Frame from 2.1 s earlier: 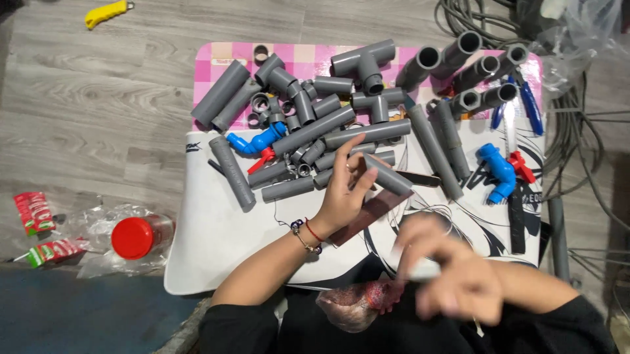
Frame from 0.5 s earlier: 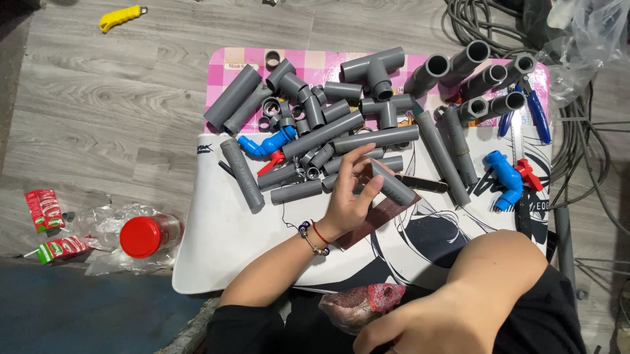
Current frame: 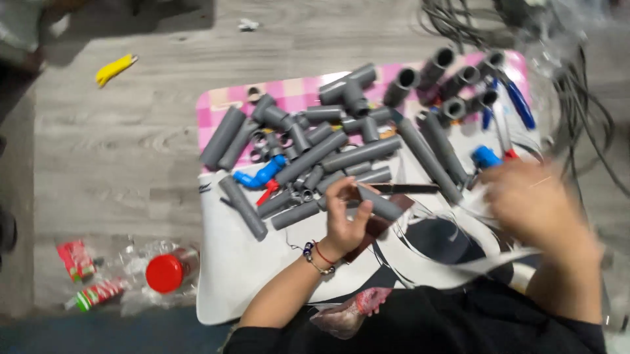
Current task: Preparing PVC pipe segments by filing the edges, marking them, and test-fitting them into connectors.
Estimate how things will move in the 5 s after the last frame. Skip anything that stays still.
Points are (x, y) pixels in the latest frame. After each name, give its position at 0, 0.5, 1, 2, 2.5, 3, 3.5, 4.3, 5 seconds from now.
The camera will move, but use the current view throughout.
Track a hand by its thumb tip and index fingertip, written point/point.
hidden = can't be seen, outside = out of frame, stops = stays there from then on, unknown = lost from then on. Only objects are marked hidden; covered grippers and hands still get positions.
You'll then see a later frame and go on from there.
short gray PVC pipe segment: (378, 204) (366, 192) (377, 189) (391, 189) (392, 198) (394, 204) (398, 213) stops
left hand: (371, 203)/(356, 180) (355, 193)/(336, 168) (366, 189)/(349, 163) (382, 188)/(371, 162) (387, 200)/(372, 175) (386, 207)/(372, 182) (390, 216)/(382, 194) (387, 216)/(384, 196) (385, 218)/(375, 200)
right hand: (491, 197)/(499, 207) (556, 241)/(578, 231) (535, 264)/(562, 252) (543, 279)/(539, 265) (535, 275)/(555, 259) (553, 284)/(586, 282) outside outside (453, 189)/(437, 190)

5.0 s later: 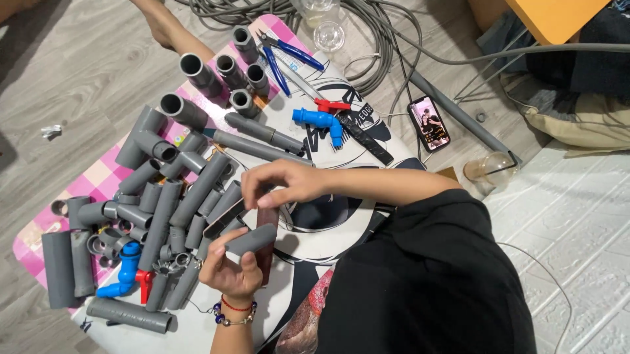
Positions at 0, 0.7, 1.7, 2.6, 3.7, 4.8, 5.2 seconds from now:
short gray PVC pipe segment: (252, 240) (237, 212) (280, 213) (292, 182) (279, 171) (272, 154) (256, 136)
left hand: (248, 251)/(222, 250) (238, 235)/(216, 223) (140, 301)/(180, 281) outside outside (134, 339)/(124, 337) (102, 353)/(102, 348)
right hand: (262, 204)/(255, 210) (259, 210)/(238, 205) (295, 213)/(262, 198) (278, 173)/(276, 179) (268, 138)/(274, 169) (265, 139)/(269, 153) (252, 105)/(254, 142)

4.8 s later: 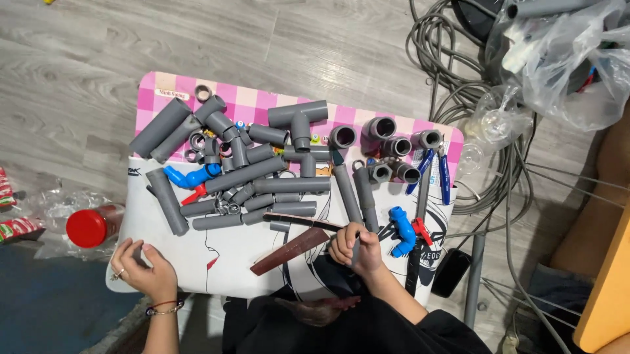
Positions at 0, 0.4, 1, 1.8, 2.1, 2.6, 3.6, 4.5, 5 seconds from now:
short gray PVC pipe segment: (355, 250) (360, 234) (392, 285) (318, 267) (330, 252) (318, 256) (329, 253) (315, 264) (286, 274)
reddish-brown sandpaper strip: (289, 252) (289, 252) (289, 252) (289, 252) (301, 245) (297, 245) (281, 266) (258, 288) (246, 300)
left hand: (146, 248)/(142, 242) (128, 251)/(126, 241) (81, 286)/(133, 263) (281, 276)/(288, 266) (297, 258)/(303, 249) (297, 256)/(300, 246) (295, 256)/(298, 247) (285, 241)/(289, 238) (284, 240)/(289, 237)
right hand: (361, 234)/(354, 246) (379, 216)/(353, 233) (406, 279)/(387, 264) (317, 268)/(326, 242) (324, 251)/(340, 239) (315, 251)/(318, 247) (325, 244)/(329, 246) (307, 258)/(314, 254) (280, 267)/(283, 261)

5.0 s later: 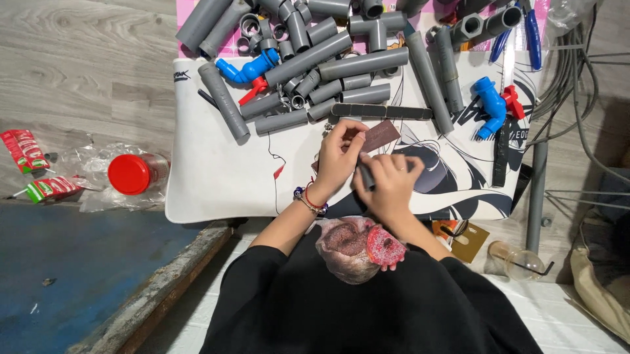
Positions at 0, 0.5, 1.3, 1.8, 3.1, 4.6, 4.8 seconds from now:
short gray PVC pipe segment: (366, 174) (413, 161) (401, 153) (399, 152) (408, 152) (392, 170) (392, 170)
left hand: (361, 135)/(368, 130) (392, 142)/(394, 125) (392, 177)/(404, 126) (394, 177)/(403, 127) (386, 169)/(398, 130) (396, 165)/(402, 134) (395, 166)/(402, 135)
right hand: (358, 168)/(363, 159) (416, 162)/(411, 142) (392, 163)/(418, 135) (388, 161)/(410, 136) (407, 159)/(420, 139) (403, 171)/(413, 133) (403, 172)/(414, 138)

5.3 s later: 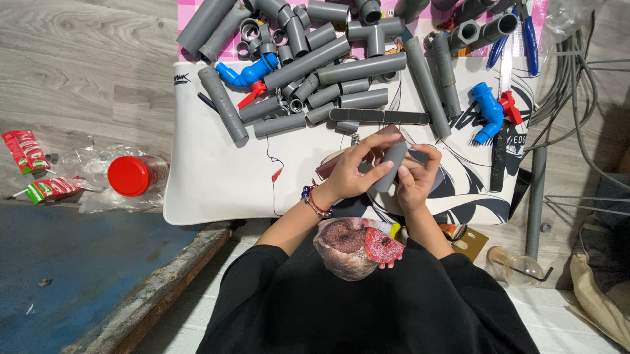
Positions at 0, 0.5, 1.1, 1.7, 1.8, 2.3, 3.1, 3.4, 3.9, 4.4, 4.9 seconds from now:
short gray PVC pipe segment: (390, 166) (408, 157) (407, 157) (394, 154) (389, 158) (388, 169) (390, 165) (391, 170) (389, 173) (386, 181) (381, 202)
reddish-brown sandpaper strip: (358, 151) (375, 144) (375, 144) (363, 152) stops
left hand: (394, 164)/(399, 134) (369, 135)/(374, 120) (366, 136)/(374, 122) (383, 156)/(386, 122) (383, 156)/(390, 124) (389, 158)/(399, 129) (389, 158)/(400, 131) (392, 166)/(407, 139) (389, 172)/(405, 144) (386, 178)/(402, 138) (381, 205)/(408, 157)
right hand: (403, 170)/(419, 147) (398, 160)/(409, 150) (401, 154)/(408, 148) (382, 161)/(397, 149) (372, 171)/(384, 155) (402, 160)/(403, 132) (394, 159)/(412, 147) (393, 162)/(417, 145) (390, 168)/(414, 145) (401, 167)/(404, 135) (444, 144)/(418, 143)

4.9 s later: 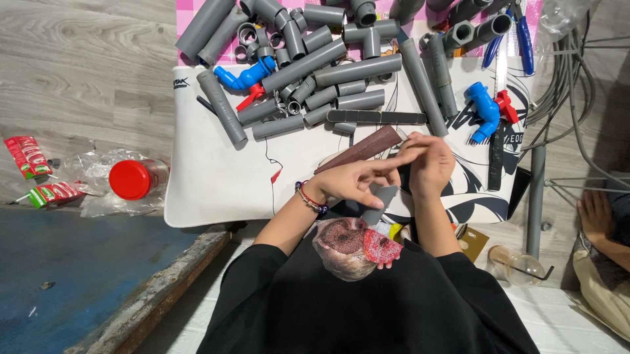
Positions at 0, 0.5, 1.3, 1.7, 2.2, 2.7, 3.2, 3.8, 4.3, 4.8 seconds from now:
short gray PVC pipe segment: (379, 202) (383, 162) stops
left hand: (379, 204)/(405, 156) (380, 161)/(387, 131) (391, 157)/(375, 133) (391, 160)/(373, 138) (389, 159)/(373, 139) (388, 160)/(374, 140) (380, 165)/(373, 140) (378, 171)/(372, 142) (371, 184)/(368, 142) (366, 185)/(363, 145)
right hand: (441, 143)/(415, 142) (379, 178)/(394, 131) (382, 167)/(392, 134) (381, 167)/(390, 134) (382, 167)/(389, 135) (379, 168)/(387, 135) stops

